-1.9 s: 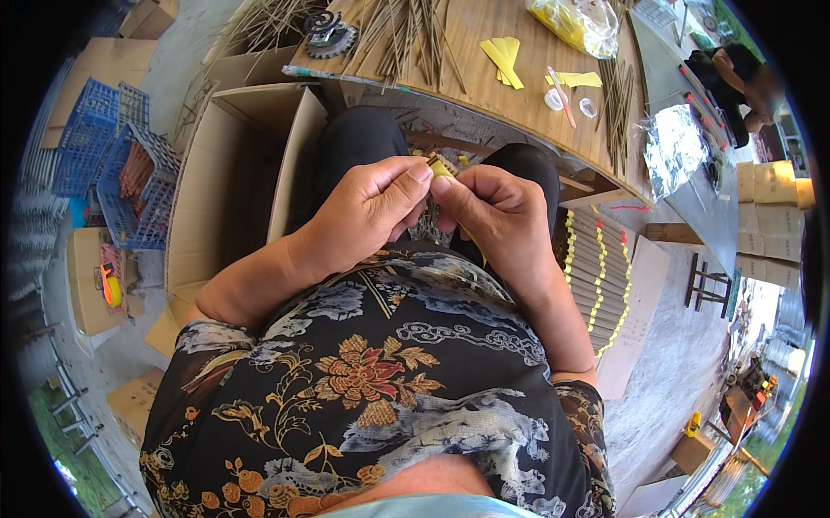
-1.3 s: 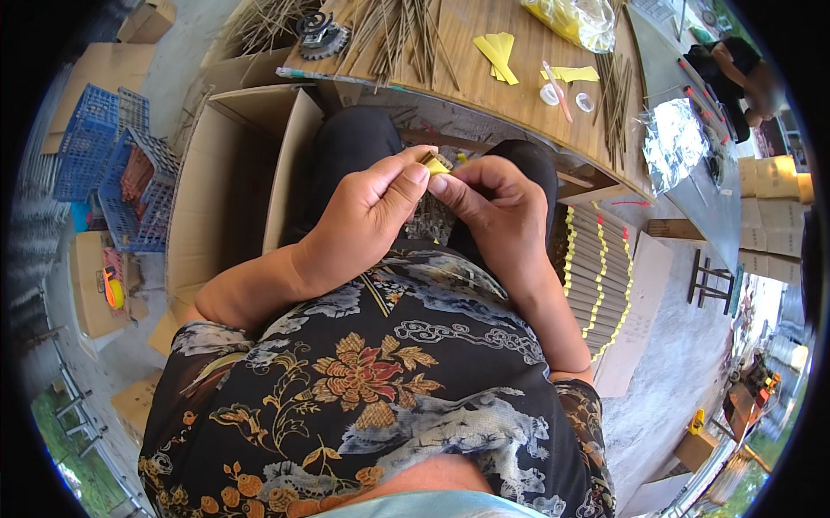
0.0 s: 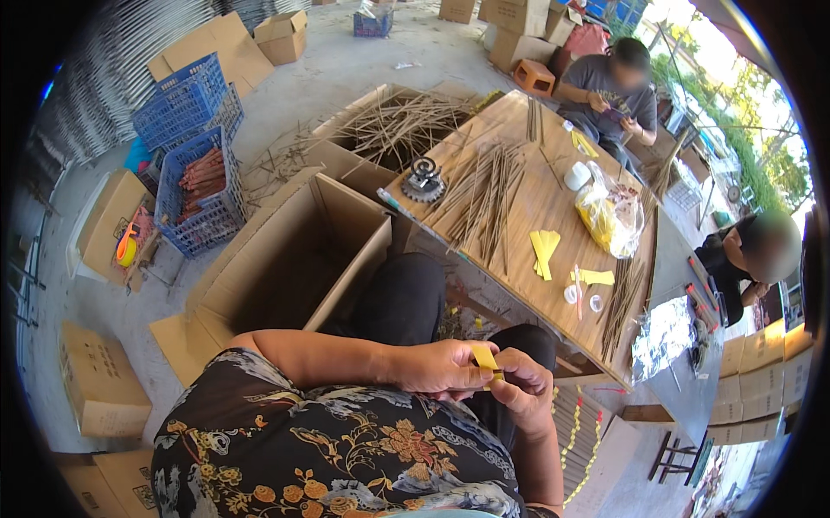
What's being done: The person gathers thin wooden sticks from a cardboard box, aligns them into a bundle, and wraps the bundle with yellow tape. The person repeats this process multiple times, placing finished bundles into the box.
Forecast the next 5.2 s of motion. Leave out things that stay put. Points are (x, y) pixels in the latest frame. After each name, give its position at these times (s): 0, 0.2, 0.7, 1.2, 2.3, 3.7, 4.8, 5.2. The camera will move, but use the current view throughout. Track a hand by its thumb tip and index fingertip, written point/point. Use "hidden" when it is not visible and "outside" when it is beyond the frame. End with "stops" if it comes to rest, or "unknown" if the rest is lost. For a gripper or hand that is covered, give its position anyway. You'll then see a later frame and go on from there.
bundle of thin brown sticks: (467, 379) (469, 383) (458, 396) (443, 390) (479, 358) (497, 378) (566, 297) (521, 303)
yellow paper strip: (485, 360) (490, 361) (488, 383) (481, 398) (486, 349) (494, 374) (616, 235) (593, 262)
yellow paper strip: hidden hidden hidden hidden hidden hidden (560, 309) (515, 308)
left hand: (493, 376)/(507, 368) (490, 378)/(507, 368) (488, 384)/(506, 363) (482, 375)/(504, 365) (484, 351)/(488, 349) (496, 370)/(491, 386) (615, 223)/(616, 241) (595, 255)/(592, 266)
right hand: (492, 390)/(491, 376) (492, 390)/(491, 375) (492, 397)/(491, 385) (490, 400)/(488, 389) (476, 369)/(489, 372) (480, 398)/(504, 362) (567, 300)/(568, 314) (595, 317)/(592, 320)

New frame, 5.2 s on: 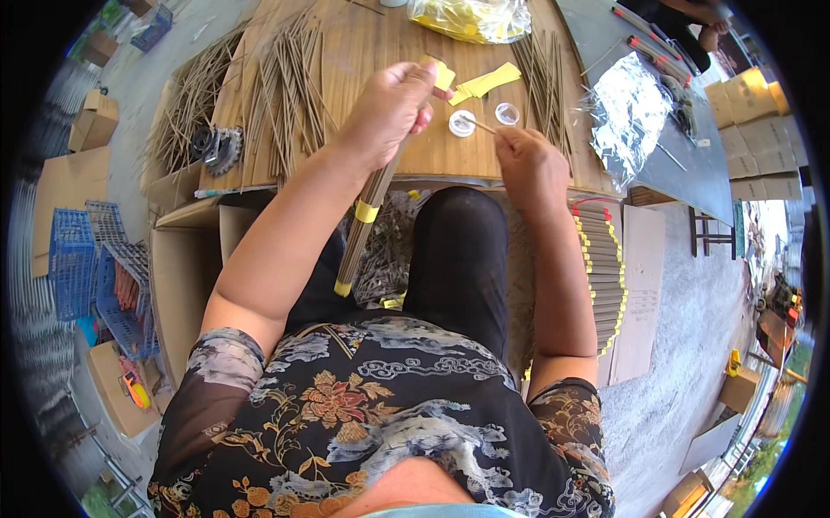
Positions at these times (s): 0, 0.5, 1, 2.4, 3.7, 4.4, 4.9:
bundle of thin brown sticks: (371, 201) (412, 203) (410, 201) (385, 214) (362, 267) stops
yellow paper strip: (441, 75) (458, 102) (464, 106) (439, 60) (414, 63) (415, 56) (420, 56)
yellow paper strip: (367, 212) (409, 211) (407, 211) (379, 243) (355, 300) stops
flat white glue spatula: (481, 126) (472, 127) (470, 128) (495, 94) (456, 90) (450, 103) (450, 95)
left hand: (433, 66)/(447, 80) (455, 94)/(462, 110) (460, 99)/(467, 113) (413, 42)/(457, 68) (396, 58)/(464, 86) (395, 53)/(465, 81) (393, 51)/(465, 80)
right hand: (507, 139)/(507, 143) (490, 136)/(491, 141) (484, 126)/(493, 131) (538, 132)/(524, 129) (504, 166)/(509, 131) stops

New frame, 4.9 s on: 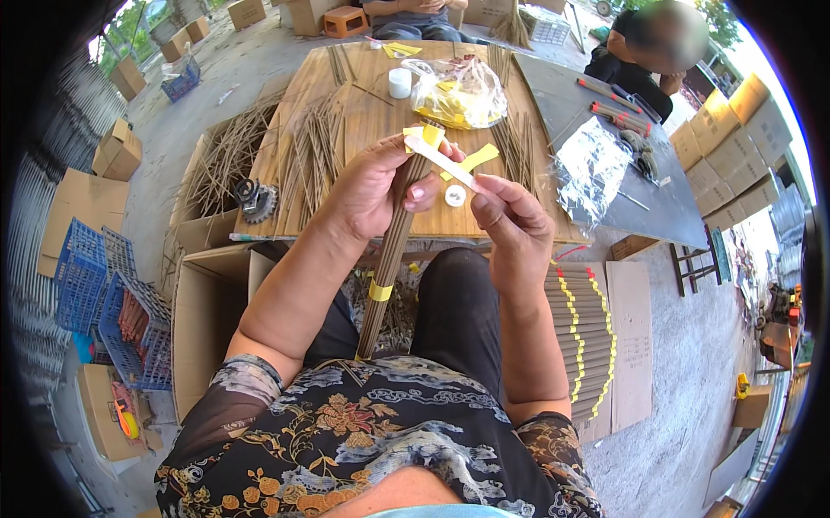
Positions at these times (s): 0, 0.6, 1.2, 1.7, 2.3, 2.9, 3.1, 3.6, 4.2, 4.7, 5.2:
bundle of thin brown sticks: (386, 265) (377, 249) (383, 241) (379, 279) (376, 307) (370, 303) (370, 298) (352, 286) (363, 206) (366, 203) (373, 203)
yellow paper strip: (427, 136) (413, 118) (432, 141) (440, 173) (431, 199) (437, 191) (437, 186) (404, 156) (416, 334) (398, 352) (370, 358)
yellow paper strip: (380, 293) (373, 269) (375, 254) (367, 296) (362, 337) (353, 327) (352, 329) (344, 312) (365, 211) (367, 209) (373, 213)
flat white glue spatula: (444, 162) (490, 161) (455, 186) hidden hidden hidden hidden hidden (440, 206) stops
left hand: (414, 132)/(451, 150) (398, 106)/(432, 125) (420, 131)/(439, 146) (427, 176)/(451, 175) (404, 178)/(448, 198) (419, 174)/(439, 197) (412, 169)/(433, 195) (377, 139)/(417, 165) (295, 125)/(352, 120) (354, 206)/(391, 200) (361, 231)/(399, 230)
right hand: (477, 202)/(478, 182) (512, 196)/(515, 183) (472, 193)/(478, 182) (432, 194)/(425, 157) (435, 208)/(426, 174) (441, 194)/(434, 168) (444, 198)/(435, 160) (445, 171)/(430, 129) (389, 254)/(370, 263) (390, 255)/(363, 269) (387, 260)/(352, 277)

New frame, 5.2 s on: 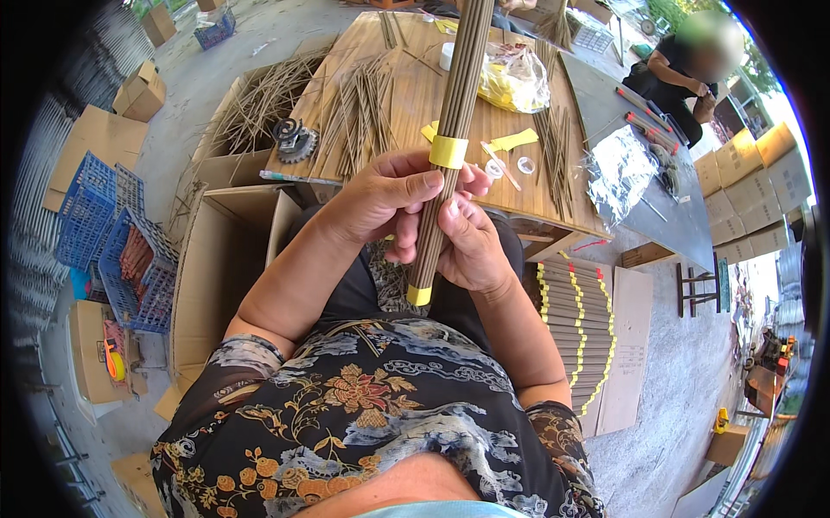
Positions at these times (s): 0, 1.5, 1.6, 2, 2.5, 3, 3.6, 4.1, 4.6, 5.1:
bundle of thin brown sticks: (450, 142) (458, 152) (458, 153) (458, 154) (457, 155) (453, 149) (436, 142) (463, 177) stops
yellow paper strip: (419, 295) hidden hidden hidden (376, 269) (373, 276) (366, 267) (363, 273) (365, 278) (369, 279)
yellow paper strip: (447, 152) (449, 160) (450, 160) (449, 161) (452, 164) (455, 161) (463, 165) (459, 186) stops
left hand: (437, 164)/(466, 174) (447, 188)/(438, 150) (447, 187)/(438, 151) (443, 188)/(438, 152) (451, 185)/(441, 159) (435, 172)/(444, 150) (431, 169)/(445, 155) (454, 207)/(465, 182) (445, 189)/(459, 183) (444, 184)/(455, 190)
right hand: (453, 199)/(414, 210) (454, 180)/(454, 179) (456, 179)/(456, 175) (457, 179)/(459, 177) (465, 181)/(462, 183) (480, 179)/(477, 182) (497, 192)/(486, 189) (462, 181)/(457, 178) (465, 193)/(457, 180) (469, 193)/(463, 196)

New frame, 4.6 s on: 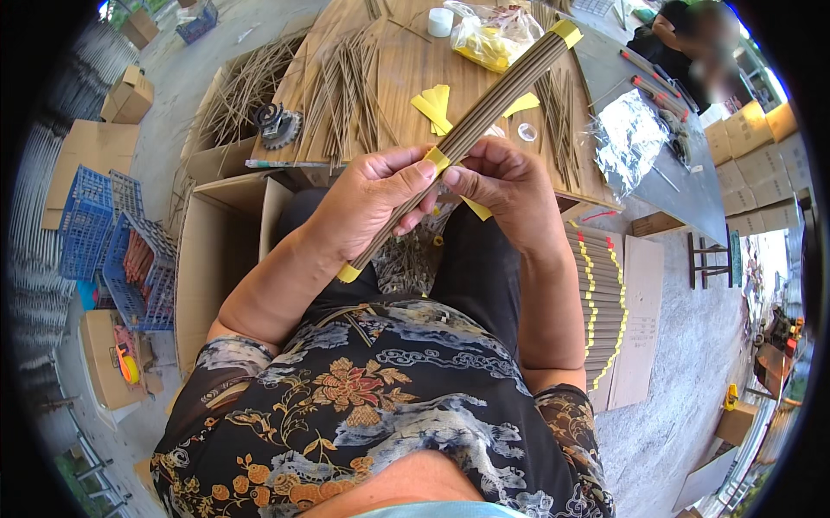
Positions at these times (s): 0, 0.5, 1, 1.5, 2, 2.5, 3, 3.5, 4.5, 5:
bundle of thin brown sticks: (445, 152) (443, 151) (446, 154) (443, 151) (449, 154) (444, 154) (444, 153) (446, 154) (465, 158) (472, 168)
yellow paper strip: (441, 163) (438, 161) (442, 161) (439, 158) (447, 168) (444, 173) (453, 175) (446, 172) (448, 166) (452, 172)
left hand: (429, 169)/(447, 160) (427, 163)/(442, 167) (434, 163)/(447, 175) (435, 157)/(447, 174) (439, 165)/(448, 185) (438, 167)/(447, 187) (438, 168)/(450, 184) (436, 164)/(449, 190) (447, 196)/(450, 168) (453, 208)/(450, 164)
right hand: (452, 172)/(443, 157) (457, 171)/(451, 174) (456, 172)/(456, 180) (455, 173)/(456, 184) (457, 175)/(457, 187) (454, 178)/(452, 189) (469, 171)/(450, 176) (456, 187)/(455, 180) (463, 172)/(483, 172) (463, 174)/(476, 165)

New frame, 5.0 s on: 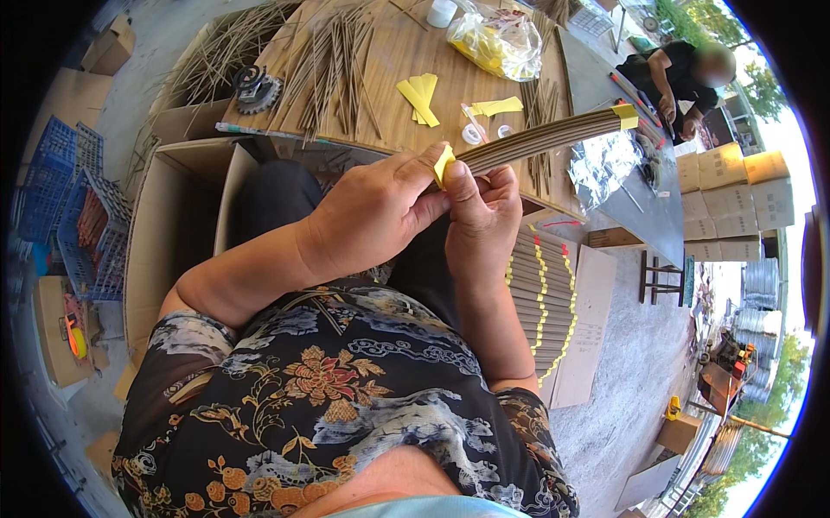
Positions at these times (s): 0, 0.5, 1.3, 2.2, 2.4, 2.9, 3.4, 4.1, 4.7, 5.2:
bundle of thin brown sticks: (464, 162) (463, 163) (461, 184) (462, 202) (461, 209) (452, 177) (451, 170) (449, 167) (449, 173) (413, 100)
yellow paper strip: hidden hidden hidden (324, 260) (327, 265) (302, 215) (300, 211) (304, 210) (325, 224) (348, 239)
yellow paper strip: (444, 163) (439, 161) (441, 177) (444, 207) (444, 215) (439, 177) (438, 170) (438, 170) (438, 176) (407, 110)
left hand: (438, 199)/(442, 154) (435, 187)/(439, 174) (434, 182)/(447, 180) (431, 201)/(437, 204) (432, 211)/(444, 213) (437, 196)/(430, 184) (430, 189)/(422, 171) (424, 185)/(418, 165) (425, 157)/(430, 176) (403, 117)/(408, 103)
right hand: (457, 166)/(467, 160) (457, 171)/(465, 162) (449, 193)/(467, 159) (445, 230)/(462, 194) (451, 237)/(464, 204) (447, 183)/(464, 164) (447, 174)/(458, 160) (476, 152)/(452, 160) (474, 155)/(450, 153) (402, 187)/(401, 148)

